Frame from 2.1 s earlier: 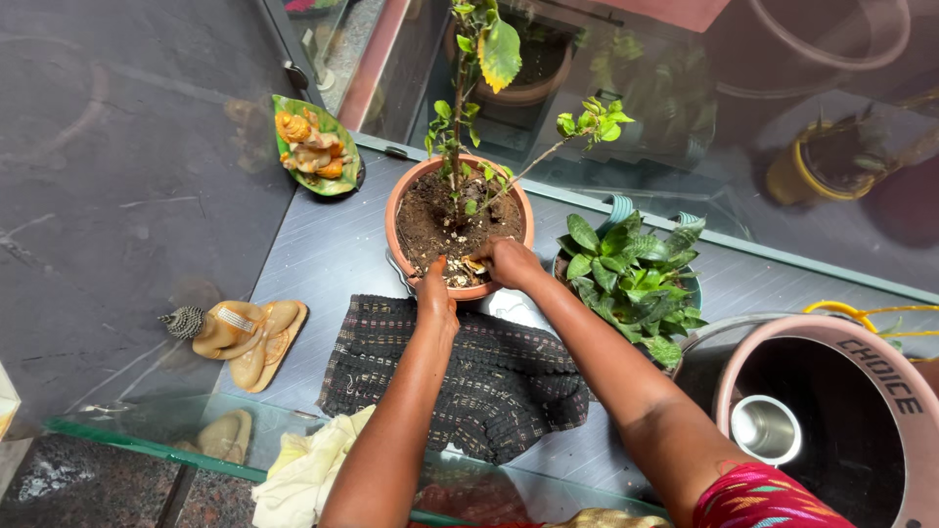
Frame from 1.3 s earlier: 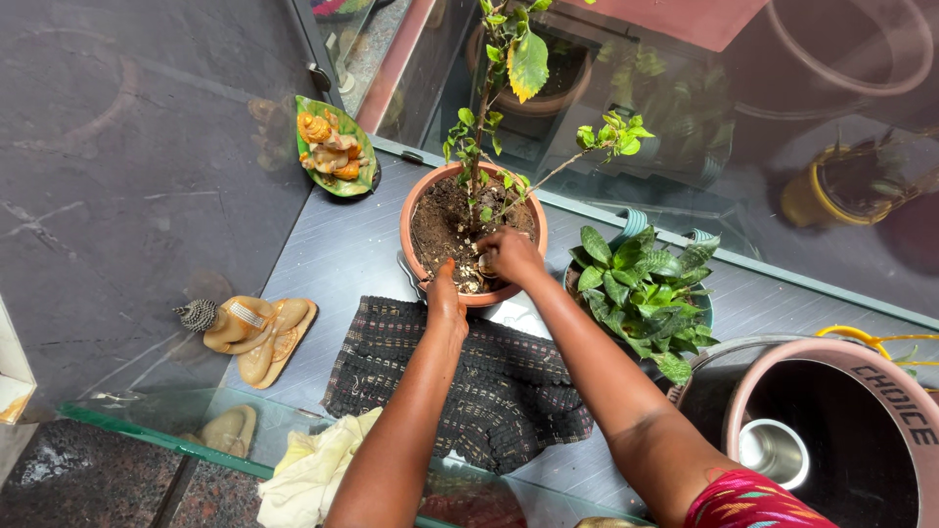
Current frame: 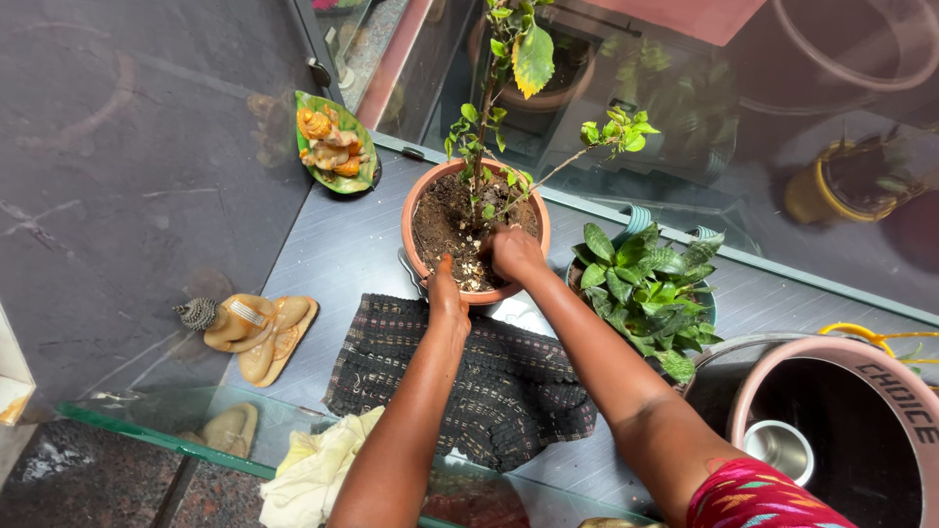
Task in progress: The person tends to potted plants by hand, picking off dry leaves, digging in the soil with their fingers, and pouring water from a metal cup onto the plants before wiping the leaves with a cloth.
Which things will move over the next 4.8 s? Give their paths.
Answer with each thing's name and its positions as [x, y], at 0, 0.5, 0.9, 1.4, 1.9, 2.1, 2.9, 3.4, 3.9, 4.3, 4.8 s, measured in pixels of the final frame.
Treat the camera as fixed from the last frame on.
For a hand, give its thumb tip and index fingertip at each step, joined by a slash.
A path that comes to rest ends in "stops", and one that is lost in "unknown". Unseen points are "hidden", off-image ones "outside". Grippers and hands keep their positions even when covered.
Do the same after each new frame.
right hand: [503, 256]/[482, 254] [495, 252]/[479, 240] [498, 258]/[481, 246] [484, 263]/[470, 263] [491, 251]/[472, 237] [497, 256]/[476, 246] [506, 261]/[494, 256] [486, 275]/[473, 267] [501, 256]/[488, 255] [490, 263]/[471, 256] [478, 256]/[460, 252]

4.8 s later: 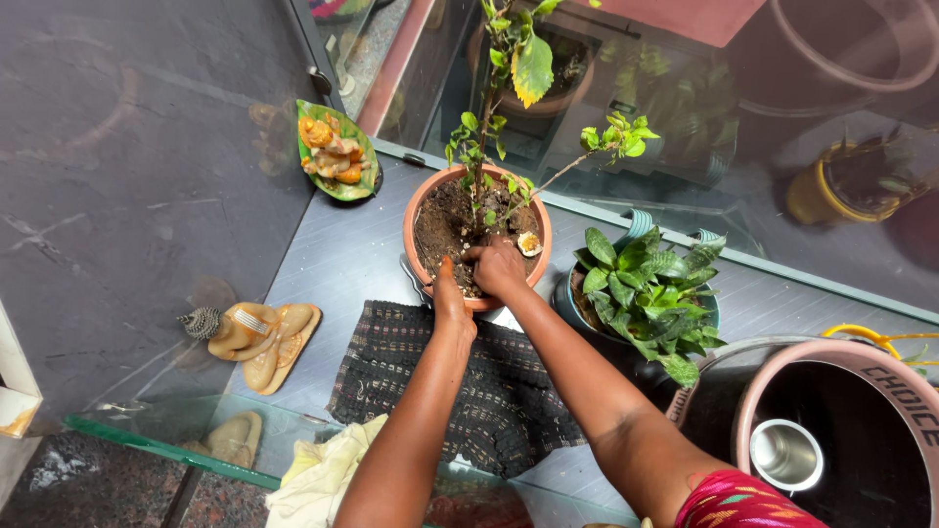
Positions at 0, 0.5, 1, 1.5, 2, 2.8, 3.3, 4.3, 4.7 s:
left hand: [445, 258]/[448, 267] [443, 262]/[441, 274] [441, 260]/[449, 258] [444, 265]/[455, 264] [447, 263]/[458, 264] [484, 123]/[477, 106] [475, 145]/[465, 116] [468, 146]/[456, 115] [466, 203]/[459, 191]
right hand: [481, 261]/[463, 257] [502, 267]/[487, 263] [532, 189]/[538, 187] [494, 176]/[499, 174] [497, 175]/[501, 174] [497, 126]/[499, 119] [494, 146]/[516, 138] [523, 179]/[520, 166] [499, 215]/[499, 200]

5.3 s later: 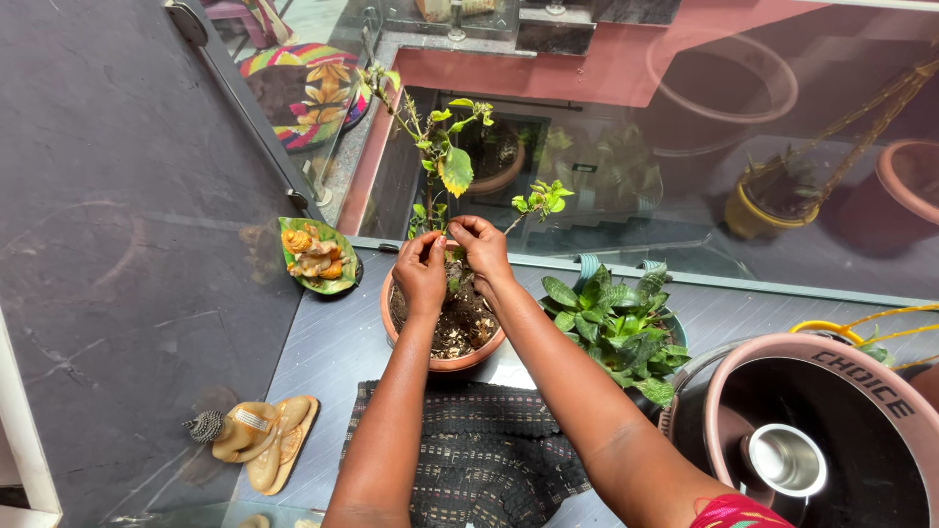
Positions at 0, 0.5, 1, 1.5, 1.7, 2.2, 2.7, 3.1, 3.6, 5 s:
left hand: [441, 239]/[437, 235] [432, 236]/[430, 230] [451, 285]/[448, 276] [434, 296]/[424, 278] [435, 296]/[433, 280] [423, 277]/[430, 272] [421, 276]/[429, 268] [422, 275]/[429, 265] [424, 278]/[429, 271] [407, 306]/[420, 295]
right hand: [454, 226]/[452, 222] [486, 208]/[487, 207] [491, 272]/[480, 254] [475, 280]/[478, 263] [474, 274]/[477, 262] [478, 262]/[474, 256] [465, 278]/[475, 275] [463, 272]/[467, 251] [440, 257]/[441, 244] [482, 296]/[467, 289]

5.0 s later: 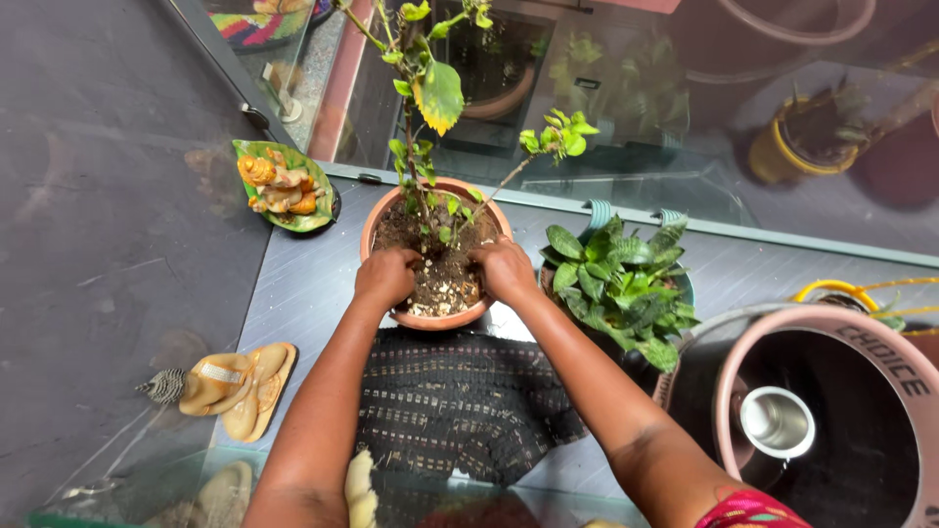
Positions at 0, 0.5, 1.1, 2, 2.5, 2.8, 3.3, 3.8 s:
left hand: [403, 272]/[418, 259] [423, 290]/[426, 279] [429, 292]/[427, 292] [458, 291]/[455, 293] [547, 163]/[543, 152] [554, 173]/[553, 163] [556, 164]/[551, 161] [499, 253]/[489, 250]
right hand: [487, 262]/[471, 254] [463, 297]/[457, 294] [497, 266]/[485, 268] [527, 173]/[528, 169] [538, 190]/[538, 179] [541, 191]/[539, 183] [534, 190]/[535, 180] [535, 184]/[533, 189]

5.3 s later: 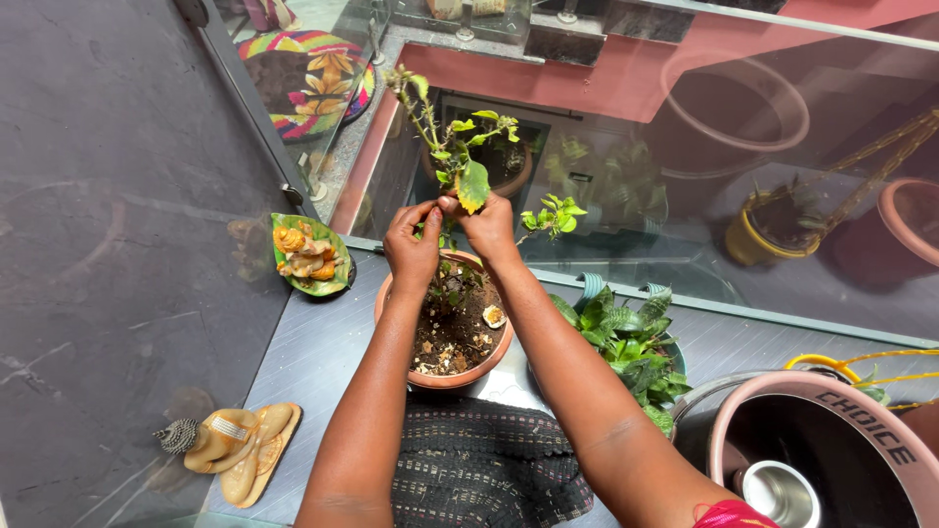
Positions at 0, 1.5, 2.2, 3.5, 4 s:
left hand: [438, 211]/[435, 204] [417, 242]/[422, 236] [438, 209]/[436, 203] [431, 278]/[427, 264] [415, 258]/[414, 247]
right hand: [445, 202]/[449, 195] [460, 246]/[456, 231] [448, 200]/[453, 189] [472, 268]/[470, 259] [481, 276]/[478, 271]

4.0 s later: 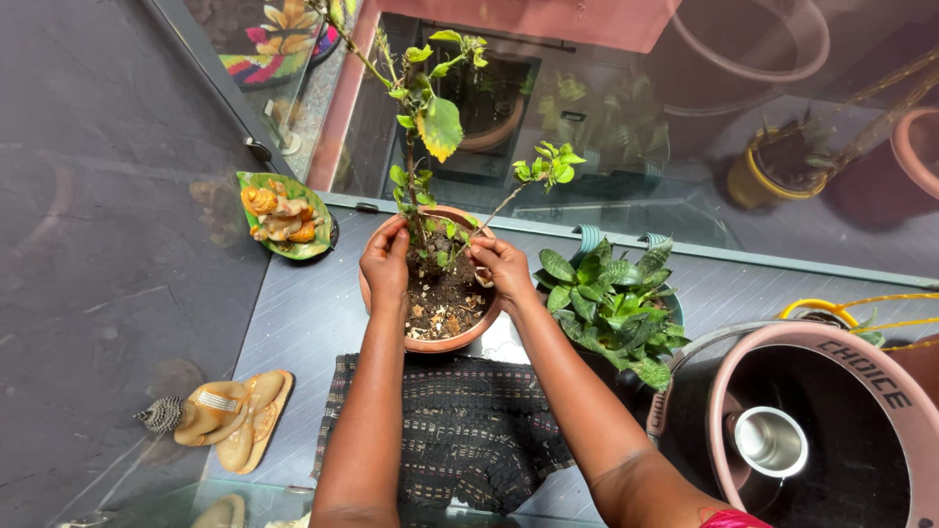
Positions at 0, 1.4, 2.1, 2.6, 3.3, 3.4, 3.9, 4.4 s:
left hand: [404, 233]/[402, 221] [410, 266]/[408, 260] [420, 262]/[423, 257] [401, 218]/[402, 209] [410, 112]/[408, 89] [408, 112]/[407, 90] [411, 117]/[408, 97] [387, 77]/[373, 43]
right hand: [476, 250]/[472, 244] [500, 280]/[486, 264] [472, 265]/[469, 257] [478, 210]/[471, 185] [488, 115]/[477, 103] [499, 110]/[495, 95] [466, 151]/[466, 137] [463, 133]/[465, 116]

